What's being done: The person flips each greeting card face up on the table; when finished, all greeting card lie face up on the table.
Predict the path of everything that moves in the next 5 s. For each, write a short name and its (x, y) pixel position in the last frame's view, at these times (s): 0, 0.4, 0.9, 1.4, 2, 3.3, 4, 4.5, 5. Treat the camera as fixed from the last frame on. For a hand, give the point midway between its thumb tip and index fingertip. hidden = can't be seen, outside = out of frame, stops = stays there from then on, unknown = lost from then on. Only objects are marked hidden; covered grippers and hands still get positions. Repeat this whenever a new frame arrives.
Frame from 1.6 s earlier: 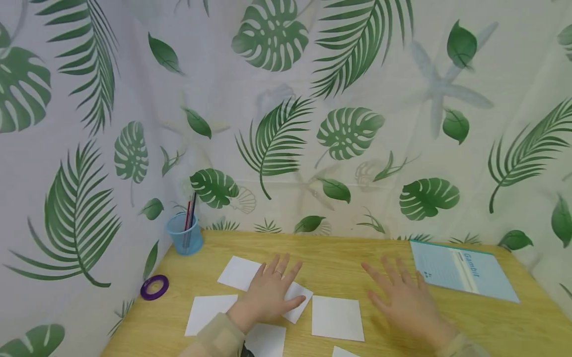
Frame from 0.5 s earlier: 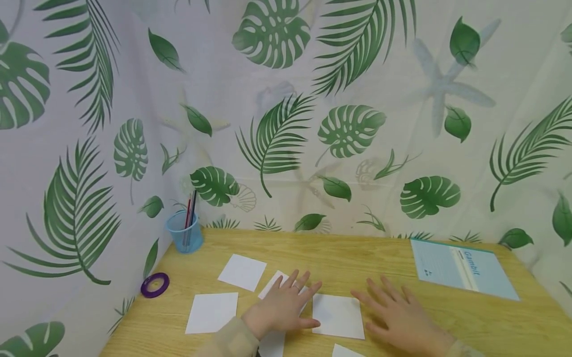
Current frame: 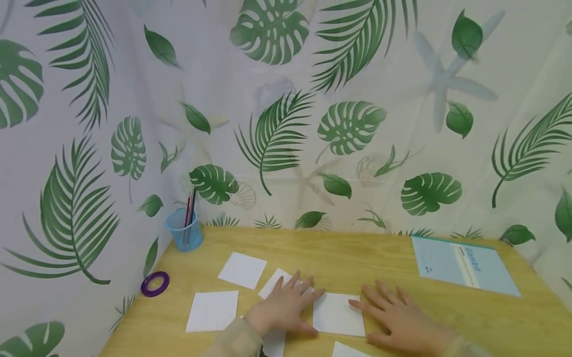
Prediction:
greeting card with red blossoms: (339, 314) (339, 314) (338, 315) (339, 315) (341, 308) (343, 300) (345, 293) stops
left hand: (328, 300) (329, 304) (329, 303) (329, 303) (330, 297) (333, 289) (333, 279) (333, 274) (333, 272)
right hand: (359, 307) (357, 309) (356, 309) (356, 308) (357, 302) (362, 291) (366, 280) (366, 272) (367, 269)

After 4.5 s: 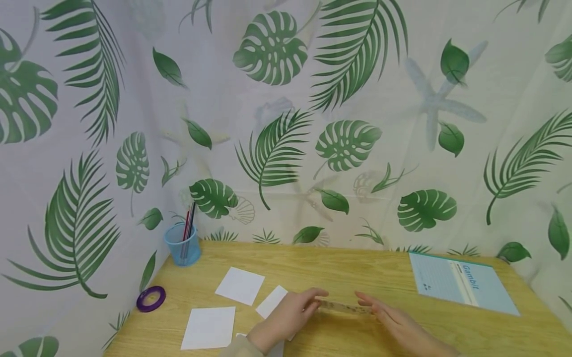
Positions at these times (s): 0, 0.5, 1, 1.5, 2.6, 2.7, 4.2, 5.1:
greeting card with red blossoms: (344, 308) (346, 305) (349, 302) (351, 304) (360, 295) (361, 292) (367, 281) (366, 281)
left hand: (331, 289) (331, 286) (333, 286) (334, 285) (337, 279) (339, 278) (346, 274) (348, 275)
right hand: (364, 287) (365, 284) (372, 277) (377, 281) (386, 272) stops

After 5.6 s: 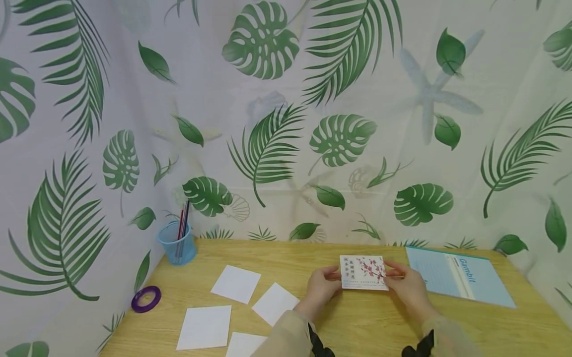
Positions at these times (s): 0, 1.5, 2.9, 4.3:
left hand: (345, 268) (343, 265) (299, 254) (278, 273)
right hand: (386, 263) (385, 265) (348, 261) (326, 278)

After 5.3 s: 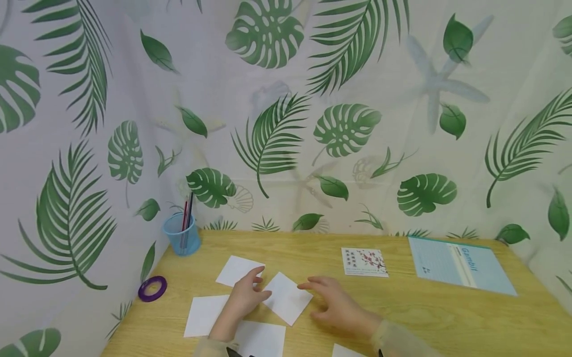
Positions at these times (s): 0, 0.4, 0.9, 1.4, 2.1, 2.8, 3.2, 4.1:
right hand: (312, 290) (307, 296) (305, 304) (305, 304) (303, 304) (301, 302) (301, 301) (305, 296)

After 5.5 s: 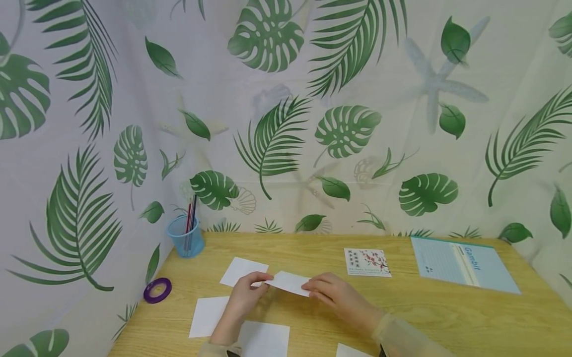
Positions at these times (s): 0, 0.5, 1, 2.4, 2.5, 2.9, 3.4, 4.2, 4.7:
greeting card with red calligraphy: (290, 284) (291, 282) (294, 280) (294, 276) (294, 276) (299, 273) (306, 268) (313, 262) (319, 263)
left hand: (281, 273) (281, 268) (282, 266) (280, 259) (281, 259) (285, 257) (292, 254) (299, 252) (306, 254)
right hand: (314, 283) (315, 278) (320, 272) (322, 264) (323, 264) (328, 261) (334, 256) (340, 252) (345, 254)

